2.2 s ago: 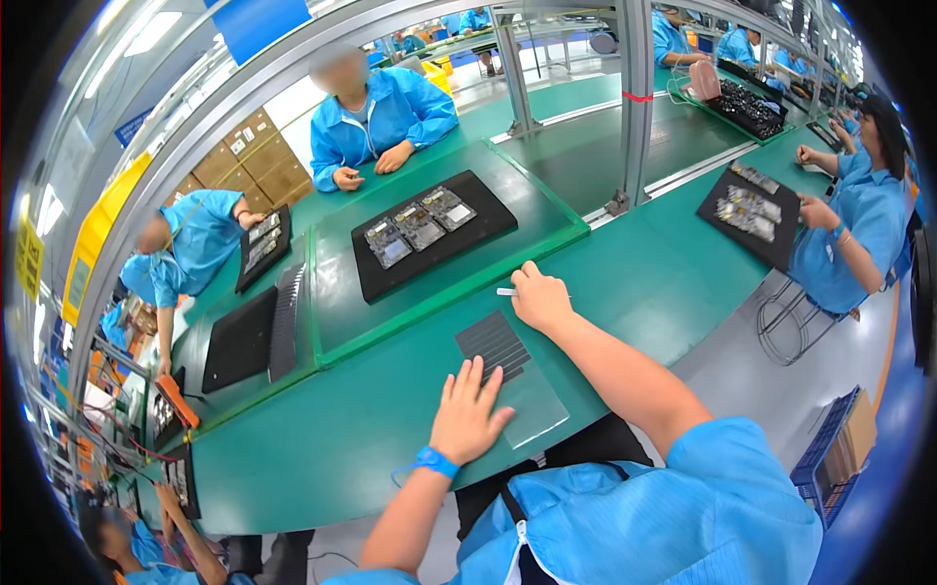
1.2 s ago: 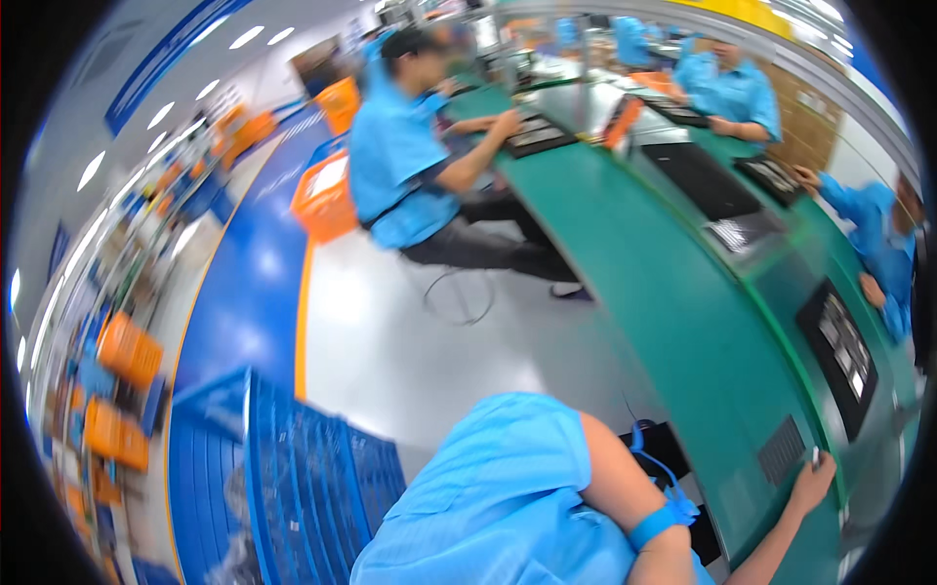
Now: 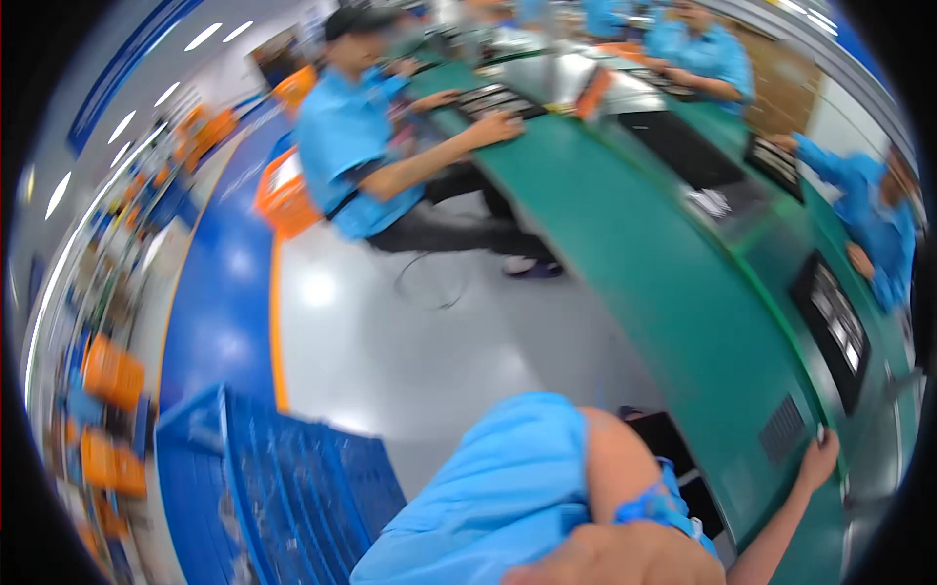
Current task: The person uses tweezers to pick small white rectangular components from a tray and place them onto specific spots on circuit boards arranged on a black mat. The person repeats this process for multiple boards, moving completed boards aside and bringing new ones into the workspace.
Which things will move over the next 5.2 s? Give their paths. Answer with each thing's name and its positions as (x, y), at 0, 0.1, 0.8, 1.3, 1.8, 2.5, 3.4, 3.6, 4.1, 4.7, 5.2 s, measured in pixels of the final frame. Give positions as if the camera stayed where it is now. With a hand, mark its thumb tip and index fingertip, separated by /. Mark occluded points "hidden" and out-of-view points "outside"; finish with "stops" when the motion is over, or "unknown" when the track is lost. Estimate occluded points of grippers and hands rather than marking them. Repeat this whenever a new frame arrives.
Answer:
metal tweezers: (821, 434) (811, 426) (788, 427) (791, 419) (811, 510) (725, 481) hidden hidden (740, 499) (807, 488) (790, 479)
black tray with three circuit boards: (834, 328) (834, 328) (834, 328) (825, 319) (799, 366) (813, 370) (806, 376) (802, 374) (788, 381) (775, 385) (775, 385)
clear sheet with black adhesive strips: (776, 442) (776, 442) (776, 442) (776, 442) (776, 442) (776, 442) (766, 467) (759, 468) (748, 450) (760, 453) (764, 454)
left hand: outside (671, 576)/(781, 551) (700, 436)/(715, 412) (789, 318)/(791, 314) (743, 377)/(756, 373) (773, 371)/(792, 370) (771, 390)/(785, 389) (768, 389)/(781, 388) (754, 400)/(759, 405) (730, 475)/(754, 462) (724, 485)/(750, 463)
right hand: (819, 439)/(827, 430) (812, 434)/(819, 424) (789, 431)/(795, 430) (794, 424)/(798, 426) (834, 506)/(816, 492) (718, 487)/(735, 458) (750, 489)/(785, 462) (744, 477)/(749, 509) (713, 483)/(749, 456) (825, 478)/(798, 481) (791, 463)/(781, 474)

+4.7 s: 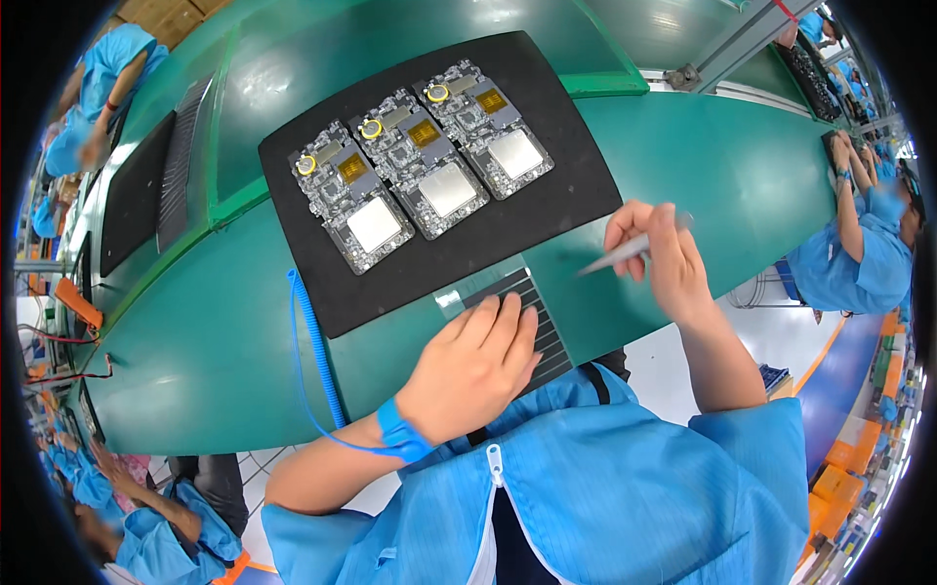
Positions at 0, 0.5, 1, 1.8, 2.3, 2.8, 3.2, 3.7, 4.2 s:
metal tweezers: (634, 246) (596, 239) (591, 238) (590, 239) (590, 239) (550, 102) (542, 105) stops
left hand: (519, 353)/(521, 313) (530, 355)/(523, 301) (530, 354)/(523, 302) (525, 355)/(522, 302) (524, 353)/(522, 304) (533, 235)/(517, 174) (535, 245)/(515, 186) (534, 245)/(516, 186) (526, 238)/(514, 184)
right hand: (648, 212)/(609, 239) (570, 234)/(577, 243) (563, 235)/(573, 244) (564, 237)/(571, 244) (571, 234)/(575, 241) (541, 81)/(541, 96) (528, 88)/(535, 104) stops

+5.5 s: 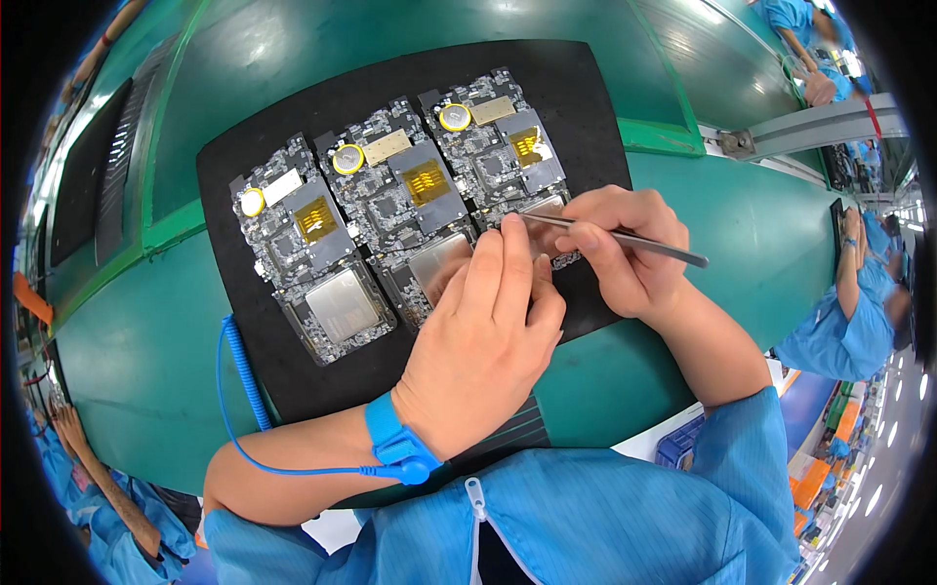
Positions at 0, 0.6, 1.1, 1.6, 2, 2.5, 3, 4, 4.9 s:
metal tweezers: (615, 237) (628, 313) (602, 363) (599, 362) (598, 360) (597, 246) (516, 206) (529, 227) (513, 295)
small black adhesive pad: hidden hidden hidden hidden (514, 381) (491, 273) (421, 259) (422, 252) (422, 251)
left hand: (533, 331)/(538, 271) (483, 395)/(493, 343) (489, 458)/(500, 406) (489, 459)/(495, 410) (489, 460)/(499, 410) (468, 406)/(470, 337) (469, 374)/(441, 299) (445, 392)/(434, 302) (454, 377)/(436, 302)
right hand: (566, 231)/(584, 218) (626, 300)/(629, 290) (579, 357)/(596, 348) (580, 354)/(594, 345) (578, 352)/(595, 346) (596, 218)/(601, 210) (484, 188)/(507, 186) (487, 220)/(525, 201) (457, 275)/(483, 283)

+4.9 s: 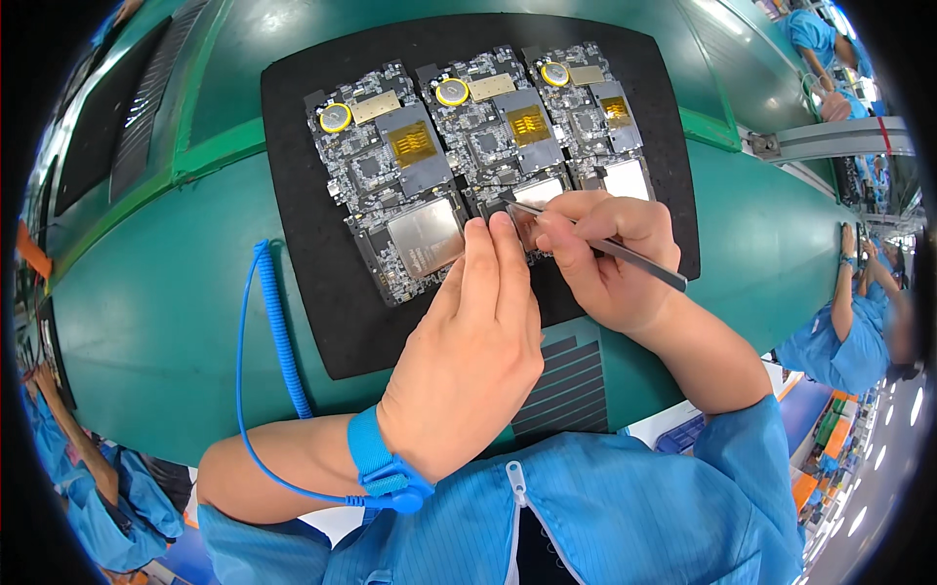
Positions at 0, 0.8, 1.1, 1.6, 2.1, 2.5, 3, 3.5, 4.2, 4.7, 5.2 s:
metal tweezers: (597, 243) (655, 333) (655, 324) (652, 320) (502, 160) (489, 168) (485, 168) (483, 172) (456, 236) (431, 264) (460, 209)
small black adhesive pad: hidden hidden hidden (571, 344) (403, 221) (398, 230) (393, 230) (390, 232) (359, 248) (338, 260) (338, 260)
left hand: (509, 336)/(504, 253) (537, 425)/(542, 381) (533, 426)/(536, 384) (535, 428)/(539, 388) (481, 362)/(443, 280) (477, 367)/(440, 288) (476, 368)/(436, 289) (469, 367)/(433, 291) (430, 373)/(398, 295) (400, 380)/(375, 326) unknown
right hand: (544, 219)/(568, 230) (641, 318)/(661, 316) (642, 314)/(660, 310) (648, 302)/(665, 300) (475, 136)/(508, 132) (461, 143)/(496, 147) (457, 141)/(496, 147) (452, 149)/(493, 149) (416, 230)/(461, 215) (385, 263)/(414, 250) (427, 187)/(470, 160)

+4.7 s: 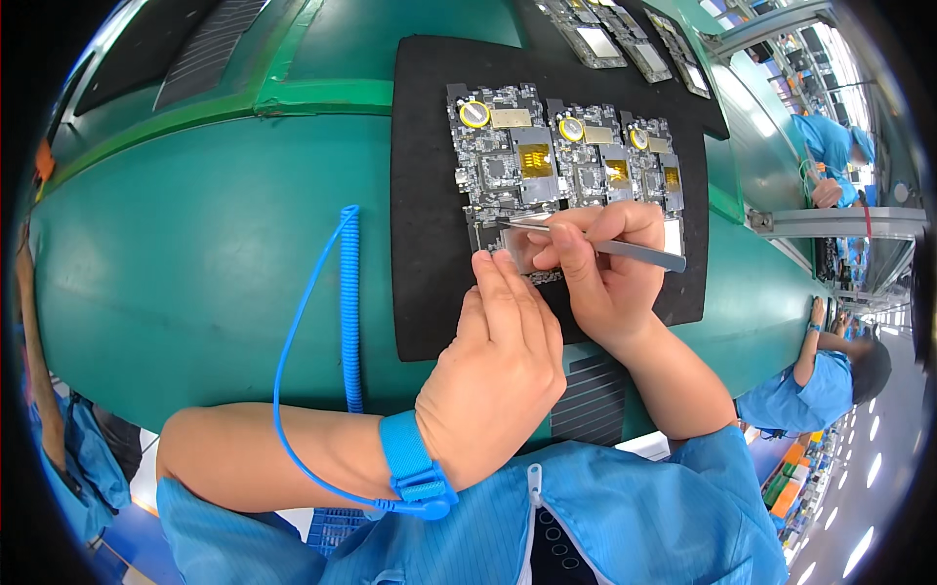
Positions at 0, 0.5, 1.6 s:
metal tweezers: (593, 243) (617, 212) (702, 233)
right hand: (551, 234)/(583, 230) (606, 192)/(627, 184) (689, 238)/(687, 225)

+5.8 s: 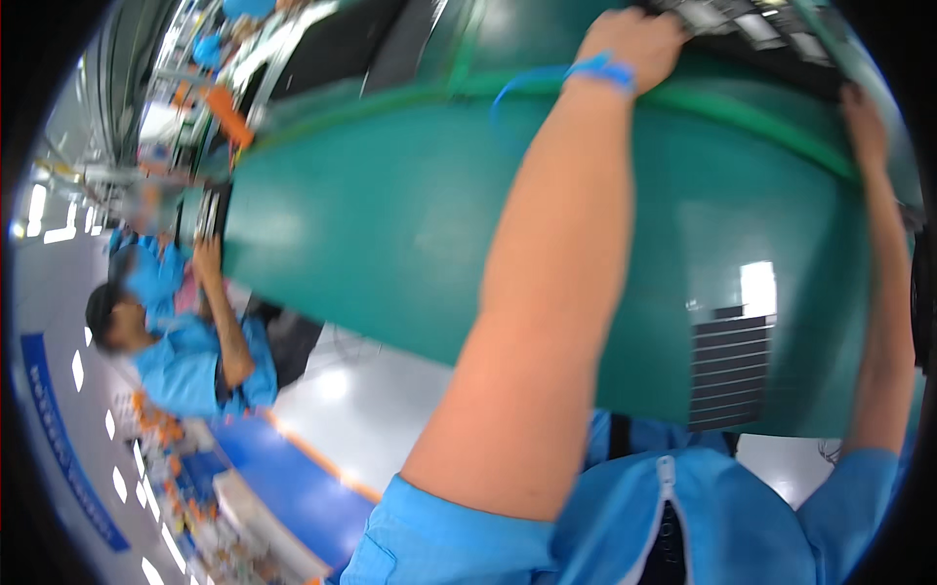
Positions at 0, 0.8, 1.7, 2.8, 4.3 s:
metal tweezers: hidden (827, 258) (820, 262) (785, 294) (834, 176)
black tray with three circuit boards: (754, 37) (711, 129) (707, 132) (721, 134) (721, 134)
left hand: (681, 34)/(671, 31) (531, 269)/(514, 246) (671, 327)/(707, 299) (696, 366)/(711, 328) (776, 247)/(788, 202)

